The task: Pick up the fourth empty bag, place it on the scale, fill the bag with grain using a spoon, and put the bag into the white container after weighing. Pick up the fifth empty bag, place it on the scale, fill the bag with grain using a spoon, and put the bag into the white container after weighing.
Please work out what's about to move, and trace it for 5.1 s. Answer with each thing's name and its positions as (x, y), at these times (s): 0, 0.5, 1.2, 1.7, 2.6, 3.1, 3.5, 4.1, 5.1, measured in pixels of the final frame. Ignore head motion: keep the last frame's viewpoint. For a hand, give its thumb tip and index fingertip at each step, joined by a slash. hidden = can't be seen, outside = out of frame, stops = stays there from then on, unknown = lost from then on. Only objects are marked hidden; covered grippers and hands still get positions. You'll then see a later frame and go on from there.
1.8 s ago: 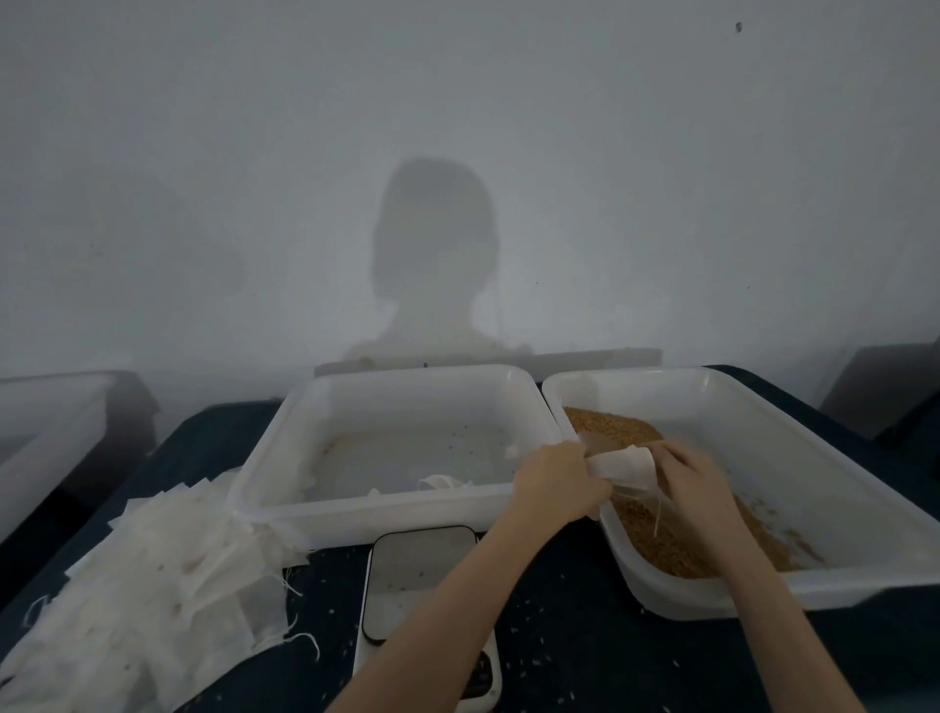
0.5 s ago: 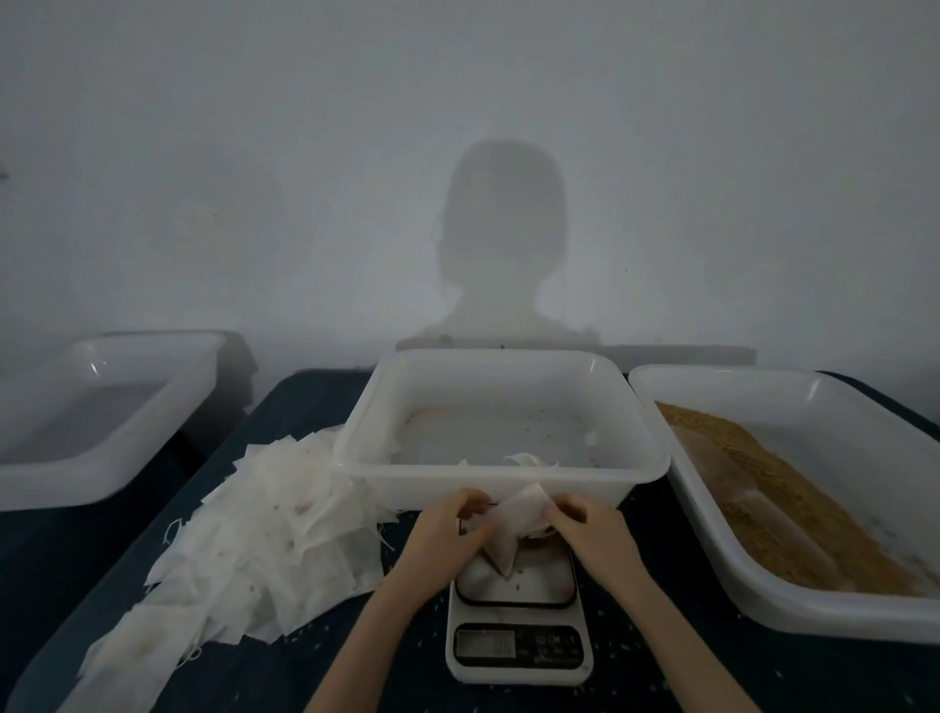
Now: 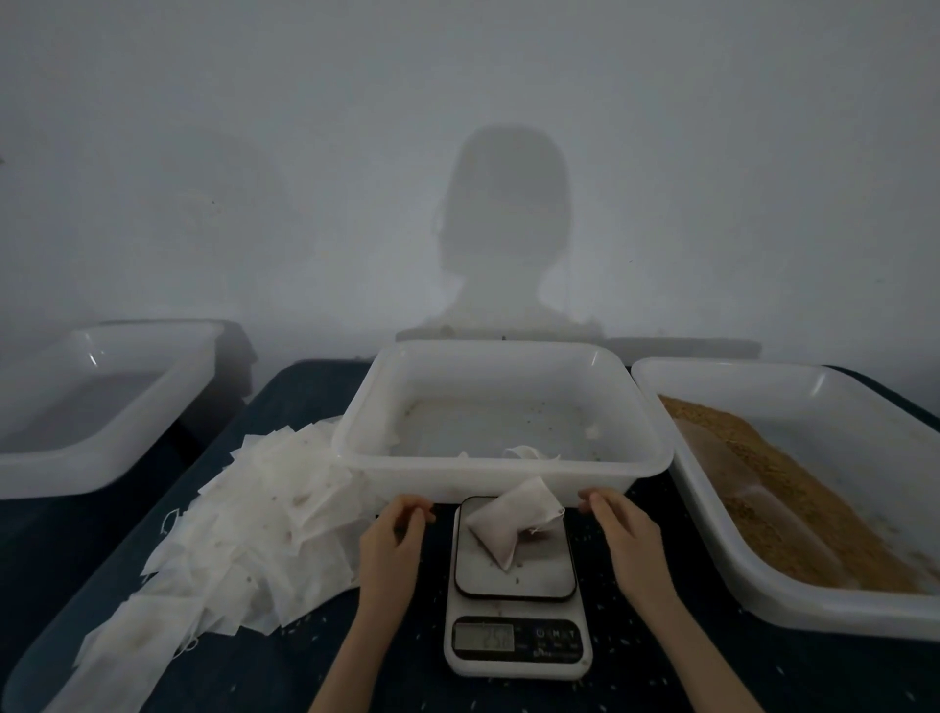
white drawstring bag: (513, 519) (513, 519) (506, 519) (502, 405) (457, 456) (457, 456) hidden hidden hidden
white drawstring bag: hidden hidden hidden hidden hidden (317, 490) (418, 461) (472, 482) (564, 482)
left hand: (416, 513)/(433, 515) (410, 521)/(426, 521) (411, 523)/(426, 521) (413, 525)/(428, 523) (340, 499)/(330, 481) (296, 480)/(306, 481) (431, 477)/(434, 476) (472, 480)/(465, 469) (565, 504)/(555, 484)
right hand: (592, 501)/(577, 500) (592, 518)/(579, 521) (539, 502)/(537, 484) (516, 366)/(505, 369) (476, 432)/(459, 444) (414, 496)/(393, 494) (438, 468)/(429, 504) (485, 495)/(451, 500) (642, 456)/(629, 453)

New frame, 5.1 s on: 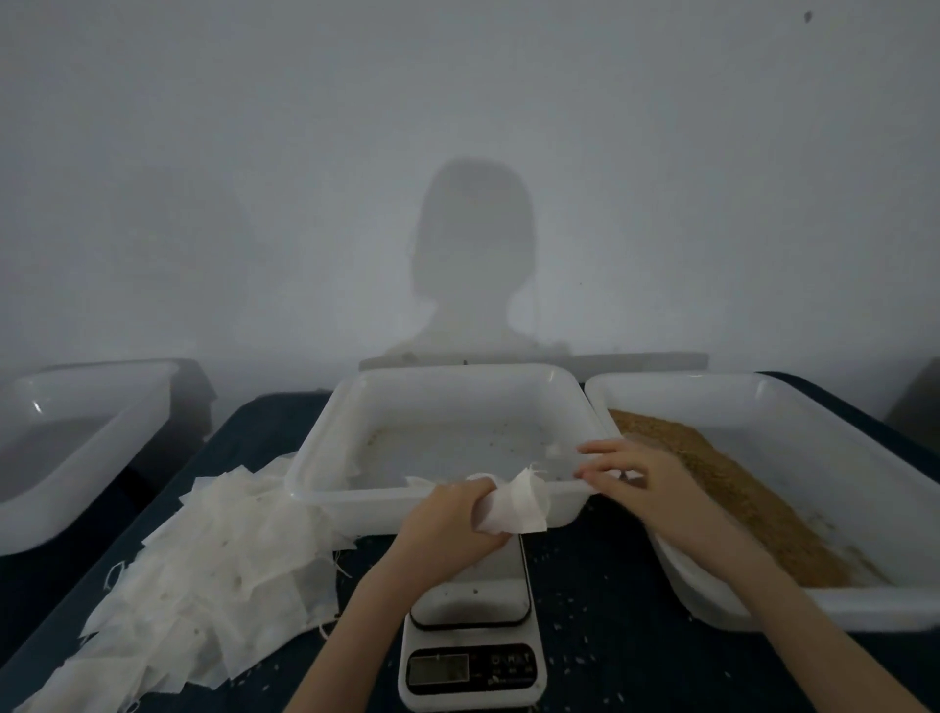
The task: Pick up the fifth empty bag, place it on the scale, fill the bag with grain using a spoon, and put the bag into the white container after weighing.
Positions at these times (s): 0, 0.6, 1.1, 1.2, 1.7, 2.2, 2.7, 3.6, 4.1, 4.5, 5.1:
white drawstring bag: (513, 504) (542, 519) (542, 520) (538, 521) (533, 525) (518, 525) (463, 507) (465, 528) (450, 502) (454, 496) (497, 500)
clear plastic scoop: hidden (687, 487) (711, 496) (709, 497) (693, 471) (683, 440) (566, 479) (537, 511) (490, 446) (508, 447) (705, 457)
left hand: (513, 526)/(504, 507) (540, 537)/(533, 532) (544, 540)/(535, 538) (539, 540)/(532, 536) (532, 545)/(526, 542) (523, 545)/(511, 545) (470, 533)/(462, 524) (500, 553)/(485, 503) (488, 513)/(457, 497) (487, 499)/(455, 492) (533, 514)/(503, 488)
right hand: (581, 473)/(569, 472) (732, 520)/(717, 506) (767, 501)/(741, 493) (756, 506)/(736, 495) (757, 497)/(719, 475) (715, 465)/(707, 443) (629, 496)/(601, 460) (585, 501)/(548, 473) (554, 409)/(511, 410) (570, 400)/(516, 388) (787, 472)/(758, 446)

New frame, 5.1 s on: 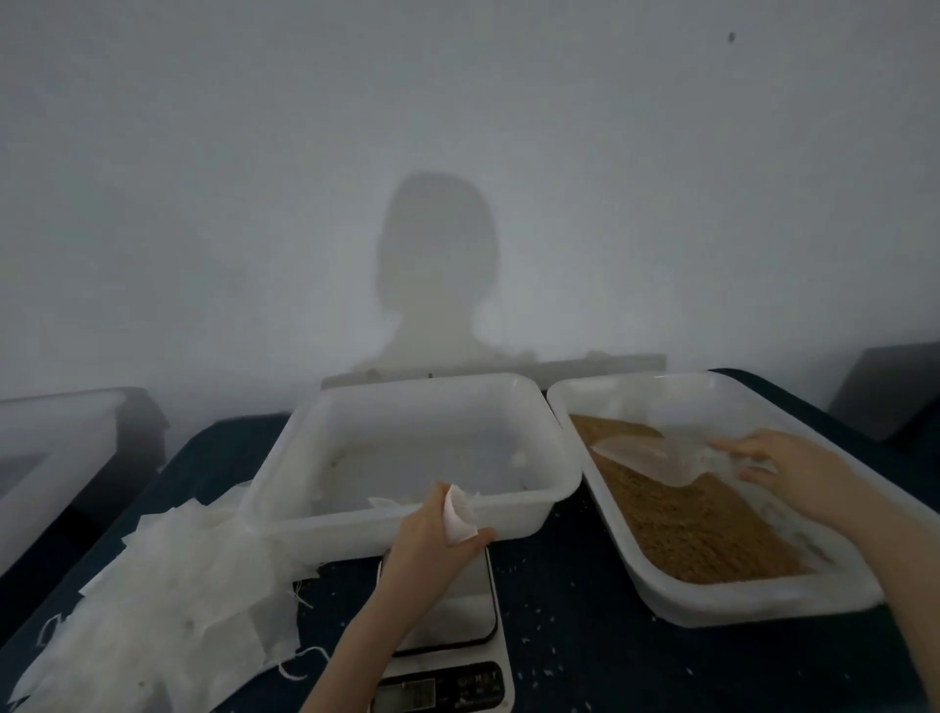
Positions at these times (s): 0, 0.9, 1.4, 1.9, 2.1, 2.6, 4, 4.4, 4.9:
white drawstring bag: (458, 516) (477, 519) (481, 521) (472, 515) (463, 514) (462, 522) (460, 504) (458, 530) (421, 571)
clear plastic scoop: (661, 457) (674, 479) (661, 470) (605, 450) (551, 485) (526, 497) (623, 456) (636, 492) (643, 503)
left hand: (494, 528)/(464, 503) (512, 532)/(484, 507) (517, 535)/(489, 512) (508, 525)/(479, 507) (498, 522)/(473, 503) (502, 537)/(471, 507) (479, 495)/(469, 517) (480, 525)/(469, 526) (418, 558)/(420, 544)
right hand: (734, 467)/(708, 444) (742, 479)/(711, 459) (712, 480)/(694, 458) (666, 461)/(642, 433) (614, 477)/(586, 452) (575, 466)/(539, 444) (657, 481)/(649, 462) (682, 516)/(678, 530) (479, 547)/(467, 540)

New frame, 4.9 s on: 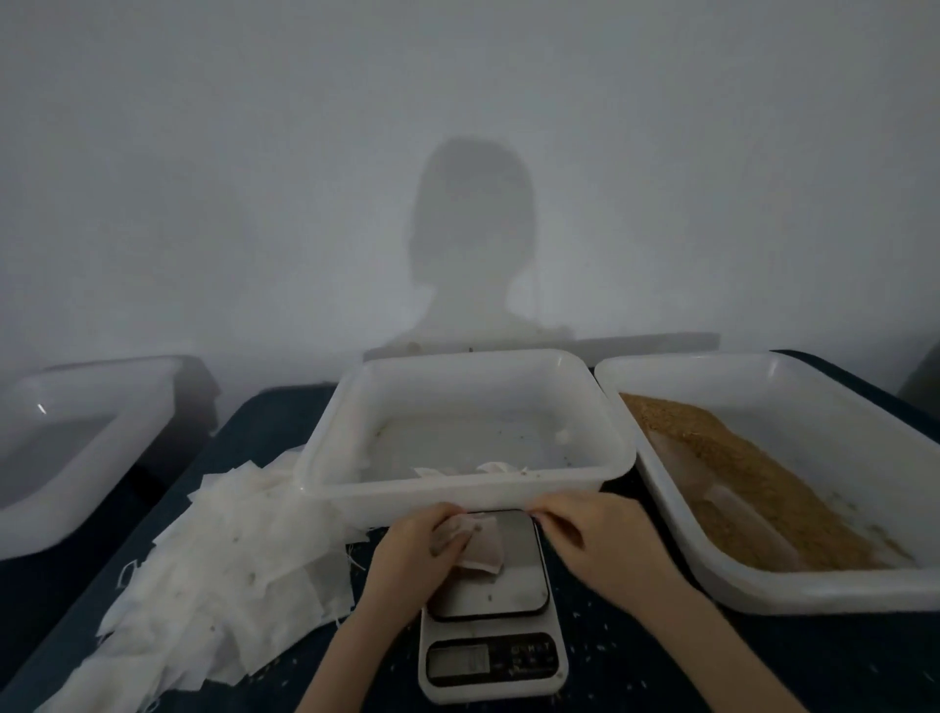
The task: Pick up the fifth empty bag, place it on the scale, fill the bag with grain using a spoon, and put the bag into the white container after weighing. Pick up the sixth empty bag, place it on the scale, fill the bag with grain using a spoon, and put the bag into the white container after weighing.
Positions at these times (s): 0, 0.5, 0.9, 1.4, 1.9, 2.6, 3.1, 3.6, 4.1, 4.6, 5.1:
white drawstring bag: (472, 541) (460, 545) (460, 545) (460, 545) (461, 491) (462, 429) (467, 469) hidden hidden hidden hidden
white drawstring bag: hidden hidden hidden hidden hidden hidden hidden (290, 526) (376, 483) (453, 476) (500, 463)
left hand: (470, 528)/(472, 514) (391, 527)/(404, 521) (367, 528)/(391, 540) (372, 529)/(396, 543) (374, 531)/(398, 547) (372, 532)/(397, 549) (381, 539)/(389, 549) (292, 544)/(305, 544) (395, 479)/(403, 483) (460, 472)/(469, 470) (505, 458)/(503, 463)
right hand: (536, 521)/(523, 512) (564, 513)/(550, 507) (569, 511)/(555, 509) (538, 512)/(525, 507) (419, 562)/(416, 554) (458, 396)/(451, 394) (467, 457)/(469, 466) (428, 469)/(422, 481) (391, 484)/(376, 496) (476, 467)/(470, 499) (515, 479)/(495, 469)

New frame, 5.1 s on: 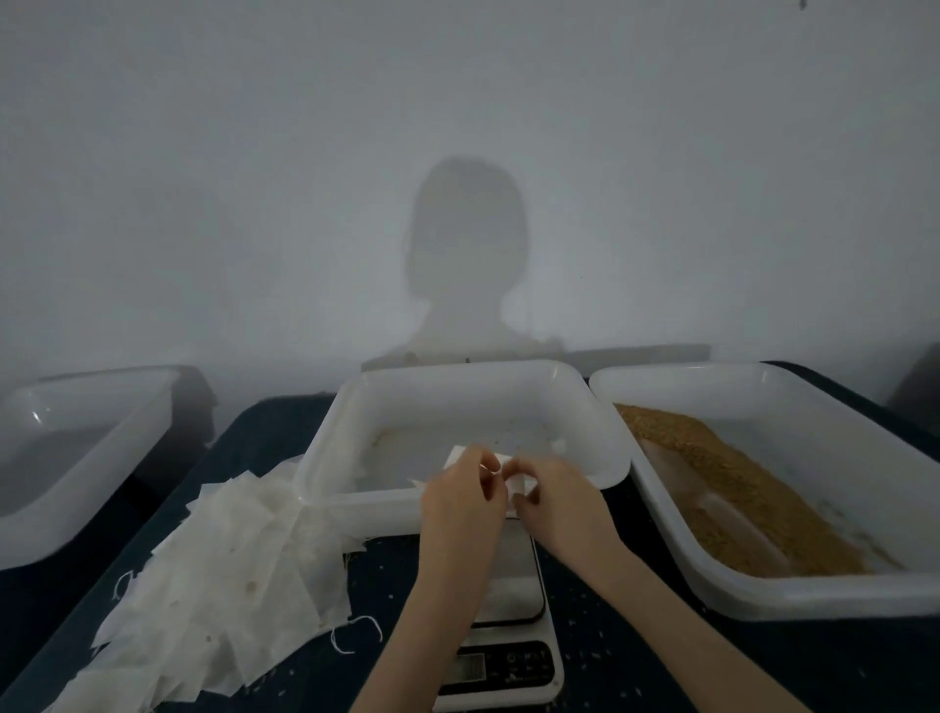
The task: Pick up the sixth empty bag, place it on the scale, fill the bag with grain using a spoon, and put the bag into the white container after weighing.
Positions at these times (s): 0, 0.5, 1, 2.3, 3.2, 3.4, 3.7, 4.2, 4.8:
white drawstring bag: (496, 472) (541, 474) (534, 479) (574, 513) (580, 526) (576, 522) (551, 504) (488, 490) (483, 512)
clear plastic scoop: (698, 497) (698, 497) (698, 497) (693, 483) (711, 451) (695, 444) (676, 423) (601, 484) (561, 493)
left hand: (501, 467)/(499, 472) (543, 472)/(542, 474) (551, 482)/(546, 473) (592, 528)/(580, 522) (598, 540)/(582, 542) (594, 537)/(578, 537) (570, 520)/(564, 511) (509, 506)/(501, 463) (502, 529)/(490, 469)
right hand: (511, 487)/(491, 478) (536, 478)/(541, 500) (536, 482)/(530, 496) (718, 515)/(721, 495) (741, 466)/(733, 463) (726, 471)/(717, 459) (707, 459)/(699, 422) (661, 496)/(634, 463) (612, 497)/(577, 467)

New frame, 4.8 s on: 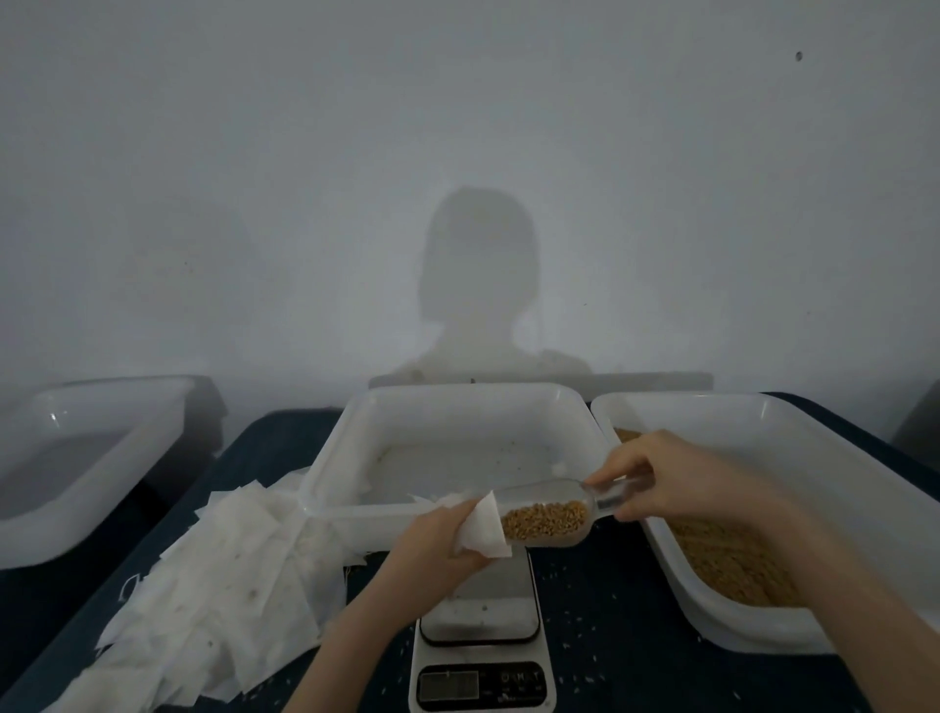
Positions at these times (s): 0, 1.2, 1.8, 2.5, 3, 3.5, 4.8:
white drawstring bag: (482, 529) (502, 513) (507, 510) (502, 572) (461, 574) stops
clear plastic scoop: (558, 513) (532, 456) (551, 456) (686, 511) (686, 517) stops
left hand: (500, 547)/(490, 487) (533, 523)/(510, 517) (538, 520)/(515, 503) (498, 562)/(510, 532) (476, 566)/(469, 558) (376, 550)/(397, 547) (388, 571)/(401, 566)
right hand: (607, 519)/(574, 488) (574, 411)/(540, 419) (622, 417)/(552, 402) (704, 522)/(713, 522) (613, 491)/(601, 486) (563, 561)/(554, 569) (563, 562)/(551, 567)

